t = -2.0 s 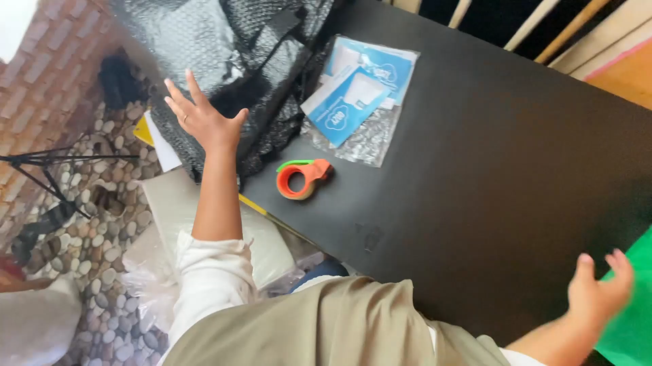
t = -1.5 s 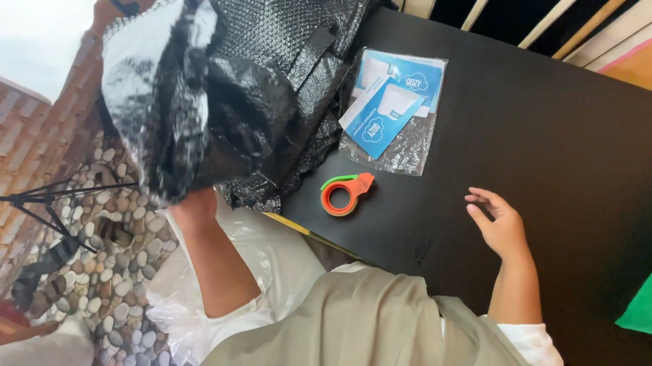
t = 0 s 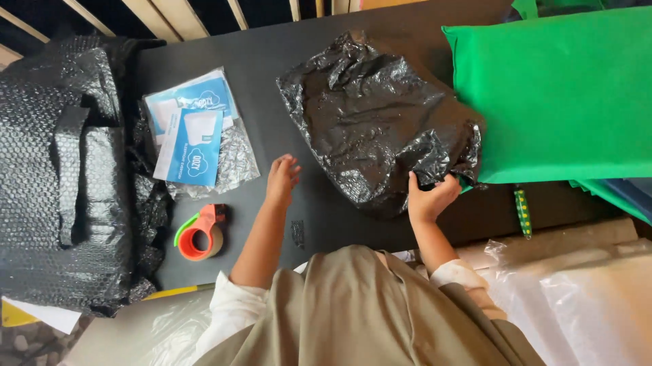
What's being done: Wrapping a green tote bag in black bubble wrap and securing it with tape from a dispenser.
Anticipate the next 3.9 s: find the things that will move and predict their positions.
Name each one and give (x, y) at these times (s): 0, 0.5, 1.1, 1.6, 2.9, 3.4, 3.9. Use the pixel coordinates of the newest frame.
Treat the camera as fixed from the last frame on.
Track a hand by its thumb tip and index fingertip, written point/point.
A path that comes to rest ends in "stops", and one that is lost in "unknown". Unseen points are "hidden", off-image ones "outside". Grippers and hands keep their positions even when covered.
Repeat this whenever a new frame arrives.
black bubble wrap sheet: (379, 122) (336, 130) (339, 136) (357, 137) (239, 167) (244, 187) (243, 187)
left hand: (291, 158)/(289, 157) (268, 191)/(230, 172) (254, 207)/(240, 201) (315, 185)/(275, 157) outside (129, 212)/(81, 238) outside
right hand: (413, 176)/(442, 176) (316, 238)/(297, 240) (393, 175)/(431, 176) (390, 183)/(406, 161) (427, 233)/(442, 222) (366, 209)/(362, 168) (369, 185)/(386, 160)

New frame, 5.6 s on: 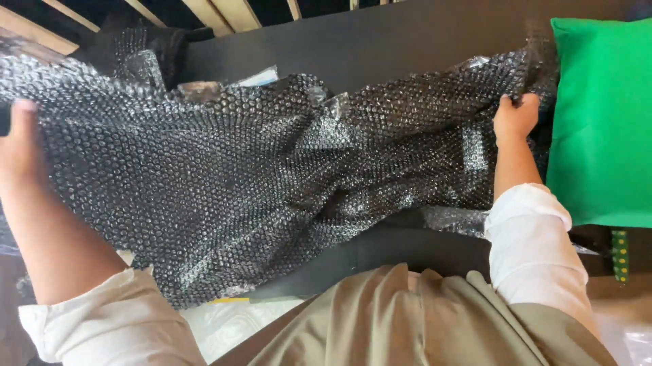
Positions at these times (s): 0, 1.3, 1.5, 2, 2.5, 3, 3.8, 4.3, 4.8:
black bubble wrap sheet: (280, 168) (281, 152) (283, 149) (293, 151) (315, 160) (333, 169) (306, 189) stops
green tote bag: (606, 122) (606, 122) (606, 122) (606, 122) (606, 122) outside (617, 163) (585, 147) (518, 152)
left hand: (59, 105)/(9, 113) (324, 137)/(290, 87) (325, 136)/(291, 84) (325, 138)/(295, 87) (314, 135)/(291, 88) (413, 227)/(411, 192) (425, 220)/(421, 208) (474, 209)/(432, 185) (366, 238)/(344, 213)
right hand: (507, 94)/(515, 99) (389, 79)/(399, 60) (357, 80)/(353, 66) (336, 93)/(337, 65) (405, 255)/(402, 243) (569, 170)/(588, 172) (467, 202)/(473, 206) outside unknown

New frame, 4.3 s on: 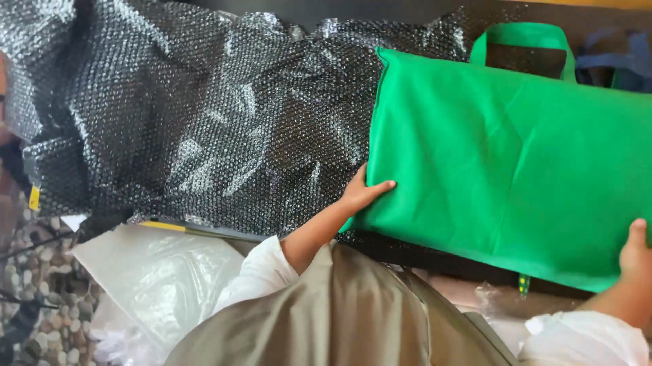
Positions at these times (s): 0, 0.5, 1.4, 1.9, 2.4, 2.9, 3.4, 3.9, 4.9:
black bubble wrap sheet: (244, 127) (244, 127) (129, 91) (249, 117) (302, 132) (190, 116) stops
green tote bag: (514, 163) (432, 129) (282, 120) (361, 134) (477, 150) (476, 154) (382, 154) (375, 147) (377, 141)
left hand: (392, 183)/(370, 162) (279, 174)/(271, 152) (177, 143)/(153, 130) (255, 165)/(240, 151) (347, 167)/(336, 153) (351, 172)/(342, 152) (260, 156)/(246, 138) (241, 151)/(230, 133) (183, 160)/(166, 148)

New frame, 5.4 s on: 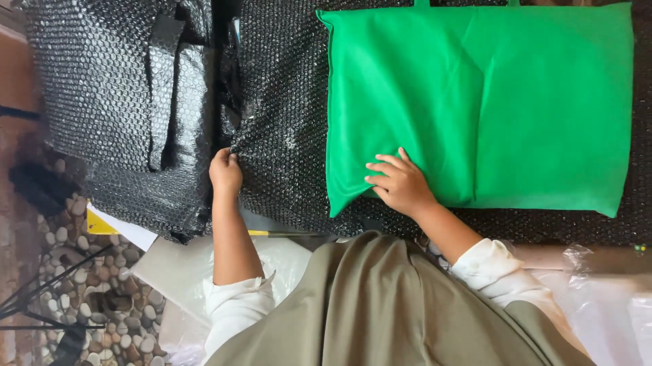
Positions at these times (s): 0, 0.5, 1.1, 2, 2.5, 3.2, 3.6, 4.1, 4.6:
black bubble wrap sheet: (285, 117) (338, 82) (375, 126) (389, 132) (380, 100) (412, 55) (416, 84) (417, 115) (393, 158)
green tote bag: (479, 110) (496, 116) stops
left hand: (231, 154)/(231, 149) (359, 160)/(364, 134) (359, 215)/(351, 198) (339, 152)/(334, 152) (314, 12)/(317, 23) outside (409, 79)/(396, 26) (381, 138)/(363, 97) (333, 232)/(323, 221)
right hand: (373, 187)/(370, 182) (381, 147)/(384, 119) (392, 131)/(400, 116) (397, 165)/(394, 151) (393, 169)/(391, 155) (389, 183)/(389, 152) (408, 171)/(383, 157) (402, 198)/(387, 177) (402, 203)/(387, 177)

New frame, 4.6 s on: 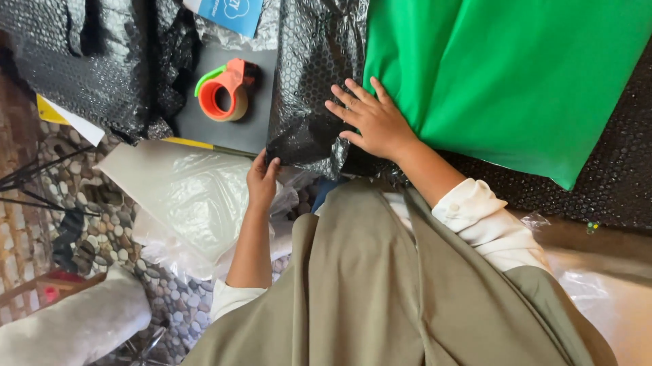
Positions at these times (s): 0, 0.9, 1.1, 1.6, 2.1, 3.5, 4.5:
black bubble wrap sheet: (316, 76) (337, 17) outside outside outside (461, 97) (464, 23)
left hand: (276, 159)/(268, 146) (374, 119)/(360, 66) (370, 128)/(353, 69) (379, 124)/(348, 65) (382, 127)/(350, 66) (342, 69)/(337, 67) (343, 61)/(334, 76)
right hand: (340, 136)/(326, 104) (416, 121)/(419, 98) (609, 114)/outside outside outside (438, 107)/(463, 96) outside

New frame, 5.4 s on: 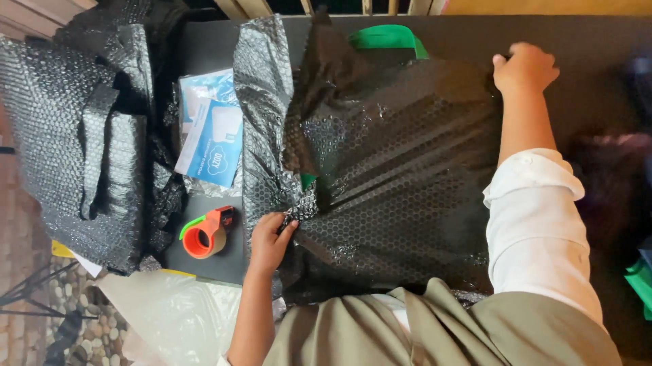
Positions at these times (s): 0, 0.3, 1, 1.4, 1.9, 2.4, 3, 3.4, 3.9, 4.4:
black bubble wrap sheet: (377, 173) (387, 163) (382, 159) (383, 165) (392, 158) (393, 155) (387, 153) (389, 152) (387, 156) (380, 178)
left hand: (294, 222)/(283, 231) (312, 228)/(277, 178) (298, 149)/(298, 121) (285, 134)/(286, 104) (283, 127)/(293, 104) (257, 61)/(254, 65) (238, 61)/(245, 47) (236, 34)/(232, 29) (306, 196)/(296, 167) (274, 197)/(273, 172)
right hand: (498, 55)/(510, 53) (322, 128)/(318, 101) (294, 97)/(295, 96) (307, 102)/(306, 100) (290, 111)/(292, 104) (284, 148)/(283, 111) (283, 146)/(286, 111) (285, 146)/(284, 111) (286, 130)/(284, 109) (313, 272)/(302, 243)

